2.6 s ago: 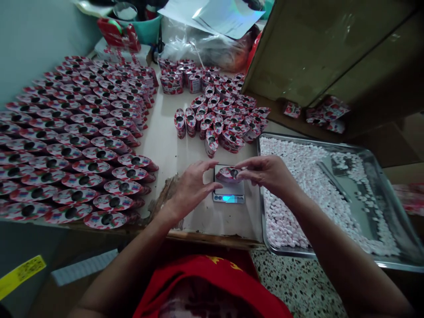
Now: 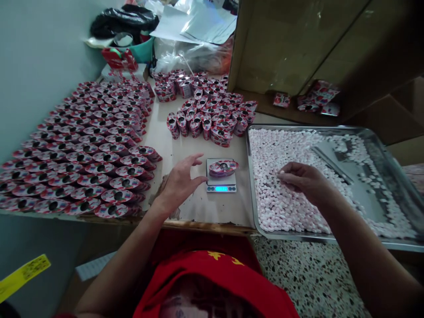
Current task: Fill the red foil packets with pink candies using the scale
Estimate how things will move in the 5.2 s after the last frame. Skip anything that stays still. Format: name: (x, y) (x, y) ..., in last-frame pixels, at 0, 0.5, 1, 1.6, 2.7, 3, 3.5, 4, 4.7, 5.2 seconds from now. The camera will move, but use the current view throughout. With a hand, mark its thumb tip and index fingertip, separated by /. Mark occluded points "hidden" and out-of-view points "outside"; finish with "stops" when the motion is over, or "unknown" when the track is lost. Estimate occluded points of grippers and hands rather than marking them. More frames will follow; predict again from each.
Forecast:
red foil packet: (223, 168) (237, 165) (284, 154) (219, 166) (209, 165) (209, 165) (222, 164) (144, 130) (147, 143) (147, 143)
red foil packet: (221, 137) (221, 137) (221, 137) (221, 137) (221, 137) (221, 137) (221, 137) (217, 135) (220, 166) (220, 166)
left hand: (204, 177)/(203, 155) (234, 165)/(238, 160) (278, 173)/(286, 175) (220, 173)/(215, 162) (191, 176)/(187, 160) (194, 175)/(193, 164) (225, 173)/(225, 163) (149, 134)/(147, 125) (181, 177)/(185, 169) (193, 178)/(194, 164)
right hand: (274, 176)/(281, 176) (271, 162)/(267, 161) (275, 160)/(275, 159) (274, 165)/(272, 161) (219, 154)/(223, 156) (214, 160)/(216, 163) (231, 135)/(230, 139) (226, 136)/(223, 138) (263, 153)/(264, 157) (233, 154)/(231, 156)

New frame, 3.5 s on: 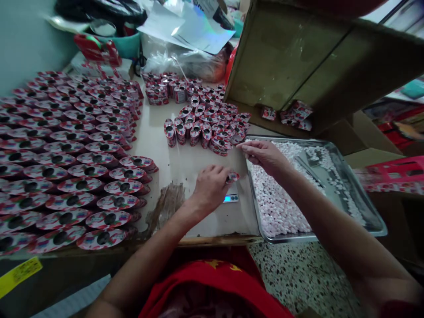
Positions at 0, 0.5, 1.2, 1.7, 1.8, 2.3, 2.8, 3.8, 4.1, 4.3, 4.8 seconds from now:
red foil packet: (230, 177) (141, 138) (147, 151) stops
red foil packet: (219, 146) (218, 145) (228, 178) (228, 178) (228, 178) (226, 178) (287, 162) (224, 179) stops
left hand: (231, 184)/(231, 175) (147, 143)/(144, 133) (188, 192)/(191, 183) (201, 191)/(202, 177) (203, 190)/(202, 175) (218, 190)/(218, 174) (283, 183)/(292, 185) (225, 184)/(220, 174) (213, 187)/(209, 173) (205, 186)/(200, 175) (217, 180)/(212, 164)
right hand: (241, 149)/(237, 151) (229, 147)/(224, 148) (272, 167)/(271, 170) (246, 168)/(242, 169) (242, 168)/(240, 169) (252, 159)/(250, 160) (295, 168)/(284, 173) (249, 165)/(240, 165) (228, 164)/(224, 168) (230, 163)/(227, 167) (295, 176)/(297, 175)

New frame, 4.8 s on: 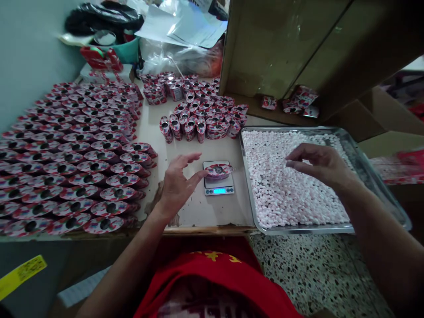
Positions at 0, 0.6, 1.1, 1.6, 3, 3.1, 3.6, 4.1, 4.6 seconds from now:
red foil packet: (217, 171) (222, 171) (141, 122) (145, 140) hidden hidden hidden hidden hidden
red foil packet: (166, 129) (166, 129) (165, 128) (194, 153) (222, 171) stops
left hand: (206, 171)/(200, 155) (222, 175)/(224, 165) (143, 125)/(143, 116) (154, 145)/(154, 137) (193, 180)/(195, 171) (193, 181)/(196, 173) (189, 182)/(192, 174) (193, 185)/(197, 175) (201, 179)/(201, 167)
right hand: (287, 164)/(290, 163) (267, 168)/(261, 168) (159, 129)/(164, 127) (190, 152)/(195, 155) (262, 177)/(265, 179) (255, 173)/(256, 174) (229, 167)/(222, 168) (219, 167)/(217, 167) (269, 163)/(266, 152)

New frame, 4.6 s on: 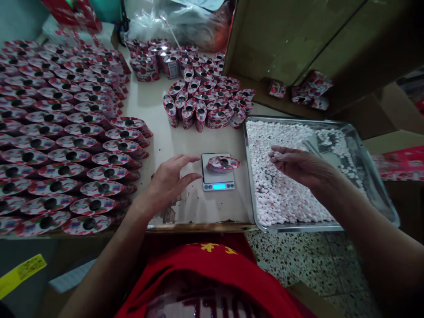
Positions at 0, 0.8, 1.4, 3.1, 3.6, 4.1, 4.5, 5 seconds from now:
red foil packet: (223, 163) (213, 161) (222, 163) (140, 116) hidden hidden hidden hidden
red foil packet: (218, 118) (218, 118) (218, 118) (218, 118) (218, 118) (218, 118) (218, 118) (249, 159)
left hand: (201, 174)/(200, 161) (216, 174)/(217, 153) (215, 176)/(218, 150) (150, 120)/(146, 115) (148, 132)/(150, 116) (180, 166)/(179, 152) (204, 176)/(200, 161) (252, 163)/(260, 161)
right hand: (276, 159)/(274, 146) (219, 161)/(222, 159) (245, 114)/(241, 118) unknown

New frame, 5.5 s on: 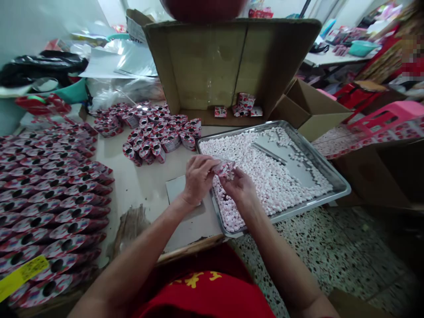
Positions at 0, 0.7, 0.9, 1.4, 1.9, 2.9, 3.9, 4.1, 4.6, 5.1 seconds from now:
red foil packet: (223, 169) (178, 189) (178, 189) (178, 189) (178, 189) (178, 189) (182, 187) (177, 184) (82, 145) (92, 159)
small handful of pink candies: (230, 175) (199, 179) (197, 180) (183, 174) (183, 174) (224, 160) (250, 151) hidden hidden hidden
left hand: (215, 167)/(219, 164) (167, 200)/(156, 183) (137, 208)/(134, 200) (121, 209)/(114, 199) (150, 201)/(134, 186) (167, 202)/(161, 185) (182, 197)/(180, 180) (174, 184)/(175, 177) (83, 148)/(82, 137) (98, 157)/(104, 158)
right hand: (222, 165)/(222, 166) (191, 172)/(198, 174) (192, 178)/(195, 172) (178, 175)/(178, 167) (174, 176)/(178, 174) (217, 148)/(216, 150) (272, 130)/(241, 142) (242, 145)/(233, 153) (185, 156)/(186, 154) (119, 160)/(127, 153)

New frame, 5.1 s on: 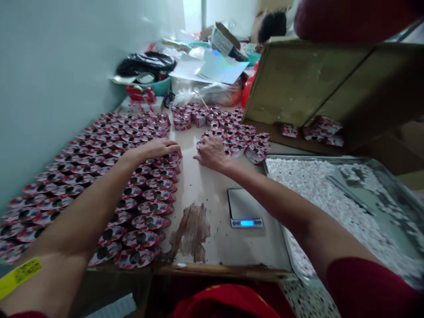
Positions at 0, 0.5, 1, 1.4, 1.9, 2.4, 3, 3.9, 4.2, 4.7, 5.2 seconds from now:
red foil packet: (201, 147) (237, 191) (250, 203) (250, 203) (252, 201) (307, 201) (303, 202) (255, 202) (255, 202) (251, 200) (316, 185)
handful of pink candies: hidden hidden hidden (301, 223) (343, 210) (362, 193) (349, 196) (328, 210) (327, 208) (333, 204) (304, 198)
left hand: (179, 149)/(178, 149) (175, 172)/(176, 159) (204, 224)/(209, 213) (221, 212)/(219, 199) (249, 207)/(248, 193) (303, 206)/(302, 193) (302, 209)/(297, 195) (226, 203)/(220, 193) (235, 206)/(228, 187) (249, 209)/(247, 193) (314, 198)/(324, 202)
right hand: (195, 156)/(200, 150) (243, 191)/(245, 195) (301, 232)/(292, 211) (297, 222)/(296, 220) (338, 198)/(341, 201) (376, 174)/(368, 185) (356, 177)/(367, 194) (320, 201)/(325, 199) (323, 199)/(332, 204) (338, 188)/(335, 201) (305, 189)/(305, 187)

